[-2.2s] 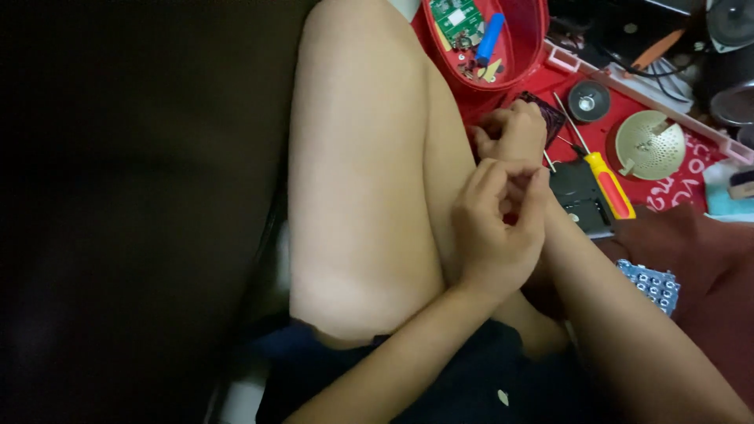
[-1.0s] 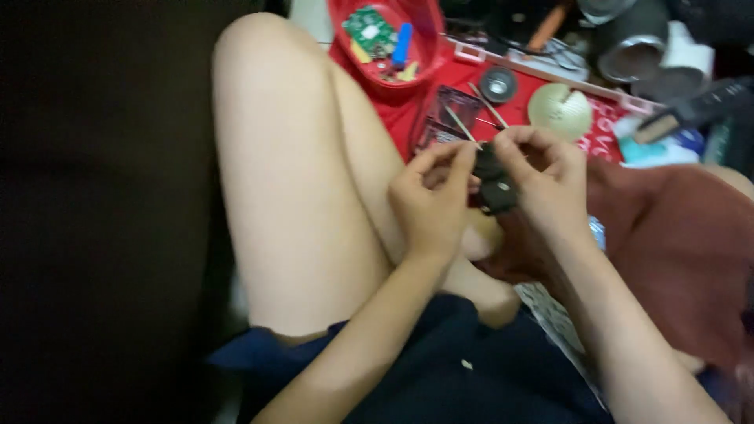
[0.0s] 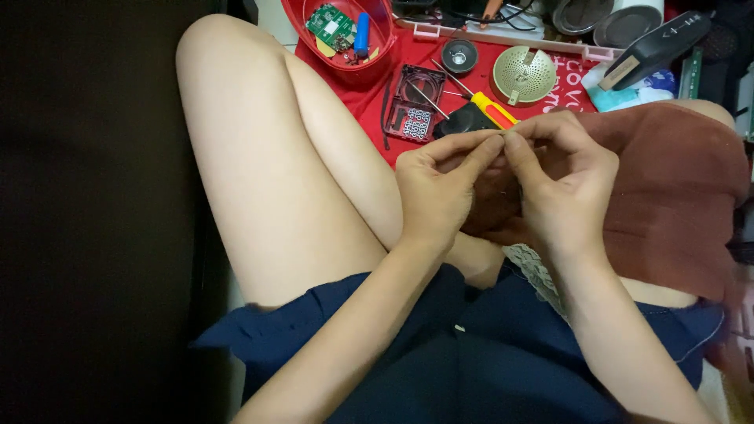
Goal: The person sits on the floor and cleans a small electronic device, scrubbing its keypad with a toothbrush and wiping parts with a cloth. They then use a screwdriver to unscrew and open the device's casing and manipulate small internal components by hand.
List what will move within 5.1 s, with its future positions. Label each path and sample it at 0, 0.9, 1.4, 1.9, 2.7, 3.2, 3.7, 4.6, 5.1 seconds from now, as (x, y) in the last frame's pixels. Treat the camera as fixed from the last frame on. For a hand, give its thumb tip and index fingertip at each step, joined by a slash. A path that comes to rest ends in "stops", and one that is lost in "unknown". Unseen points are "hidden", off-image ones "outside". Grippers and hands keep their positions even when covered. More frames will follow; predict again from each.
thin silver metal antenna rod: (429, 100) (429, 100) (429, 100) (429, 100) (429, 100) (429, 100) (414, 92) (569, 128) (522, 156)
left hand: (501, 139)/(492, 129) (502, 158)/(509, 150) (502, 158)/(510, 155) (497, 151)/(506, 147) (471, 169)/(475, 169) (471, 170)/(475, 168) (467, 168)/(470, 167) (475, 133)/(484, 129) (487, 137)/(495, 137)
right hand: (505, 132)/(510, 130) (516, 152)/(515, 146) (516, 152)/(517, 146) (540, 151)/(531, 140) (559, 139)/(552, 131) (478, 107)/(478, 105) (424, 108)/(435, 102) (569, 142)/(561, 122) (533, 162)/(519, 169)

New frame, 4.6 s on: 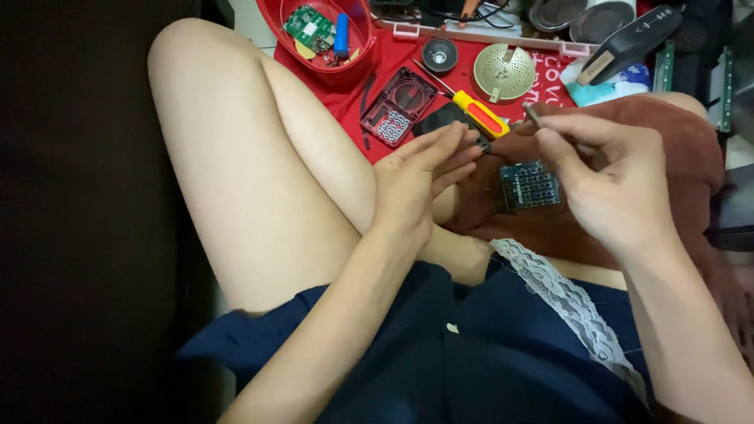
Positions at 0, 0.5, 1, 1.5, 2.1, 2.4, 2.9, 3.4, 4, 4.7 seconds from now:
thin silver metal antenna rod: (542, 125) (498, 152) (496, 155) (493, 156) (493, 162) stops
left hand: (452, 132)/(461, 128) (463, 135)/(472, 135) (461, 141)/(469, 140) (458, 144)/(469, 142) (466, 154)/(471, 150) (463, 145)/(473, 154) (462, 148)/(472, 156) (462, 152)/(471, 156) stops
right hand: (542, 139)/(534, 120) (508, 159)/(496, 166) (503, 172)/(501, 163) (498, 176)/(504, 166) stops

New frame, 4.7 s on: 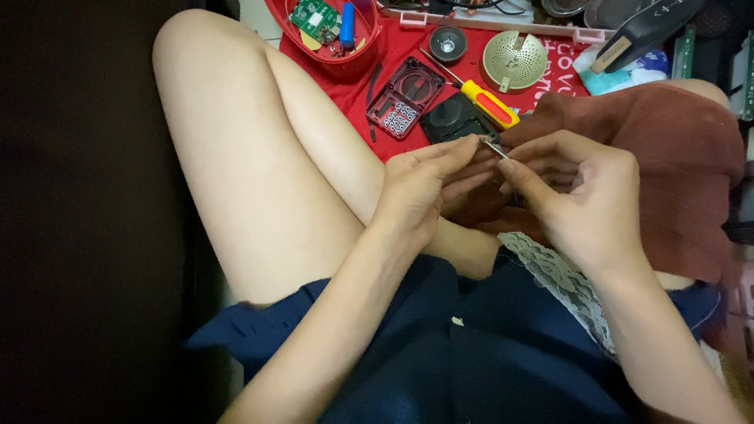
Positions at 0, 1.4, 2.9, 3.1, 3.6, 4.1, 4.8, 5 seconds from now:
thin silver metal antenna rod: (501, 154) (499, 152) (488, 163) (488, 166) (499, 165) (492, 153) (604, 140) (620, 153)
left hand: (468, 146)/(479, 143) (469, 149)/(480, 140) (459, 155)/(474, 129) (459, 155)/(475, 130) (460, 152)/(471, 138) (461, 149)/(472, 146) (430, 143)/(412, 128) (429, 136)/(417, 140)
right hand: (506, 169)/(510, 160) (506, 169)/(508, 159) (497, 173)/(502, 164) (497, 178)/(500, 167) (493, 174)/(503, 160) (497, 169)/(503, 162) (608, 157)/(614, 155) (624, 171)/(631, 172)

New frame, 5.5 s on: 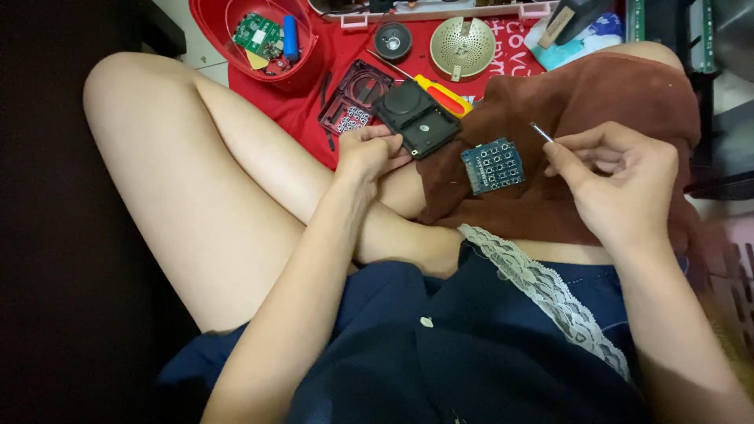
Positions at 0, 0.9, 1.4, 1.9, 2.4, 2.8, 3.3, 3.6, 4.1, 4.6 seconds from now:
thin silver metal antenna rod: (547, 137) (537, 137) (538, 135) (572, 120) (588, 57) (580, 46) (538, 105) (512, 126) (470, 139) (467, 138)
black plastic back casing: (417, 118) (412, 118) (407, 144) (424, 145) (412, 147) (415, 151) (418, 138) (421, 161) (432, 183) (432, 185)
left hand: (396, 139)/(392, 135) (407, 155)/(410, 123) (383, 144)/(358, 121) (402, 138)/(392, 133) (424, 159)/(404, 143) (428, 169)/(430, 141) (447, 112)/(446, 111) (436, 125)/(439, 125) (437, 131)/(432, 139) (438, 138)/(432, 144)
right hand: (553, 153)/(560, 150) (543, 152)/(546, 149) (543, 152)/(548, 148) (587, 137)/(587, 137) (614, 67)/(610, 64) (606, 52)/(602, 56) (555, 113)/(558, 120) (527, 135)/(524, 137) (483, 149)/(480, 146) (477, 148)/(476, 147)

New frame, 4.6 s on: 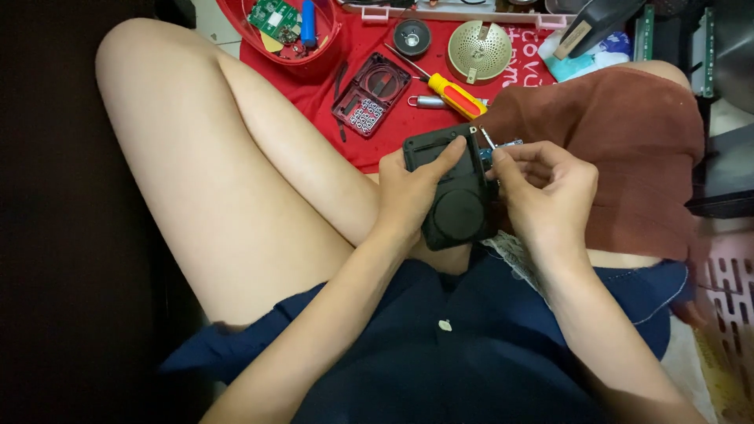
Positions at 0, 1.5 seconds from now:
right hand: (500, 154)/(499, 152) (492, 162)/(494, 137)

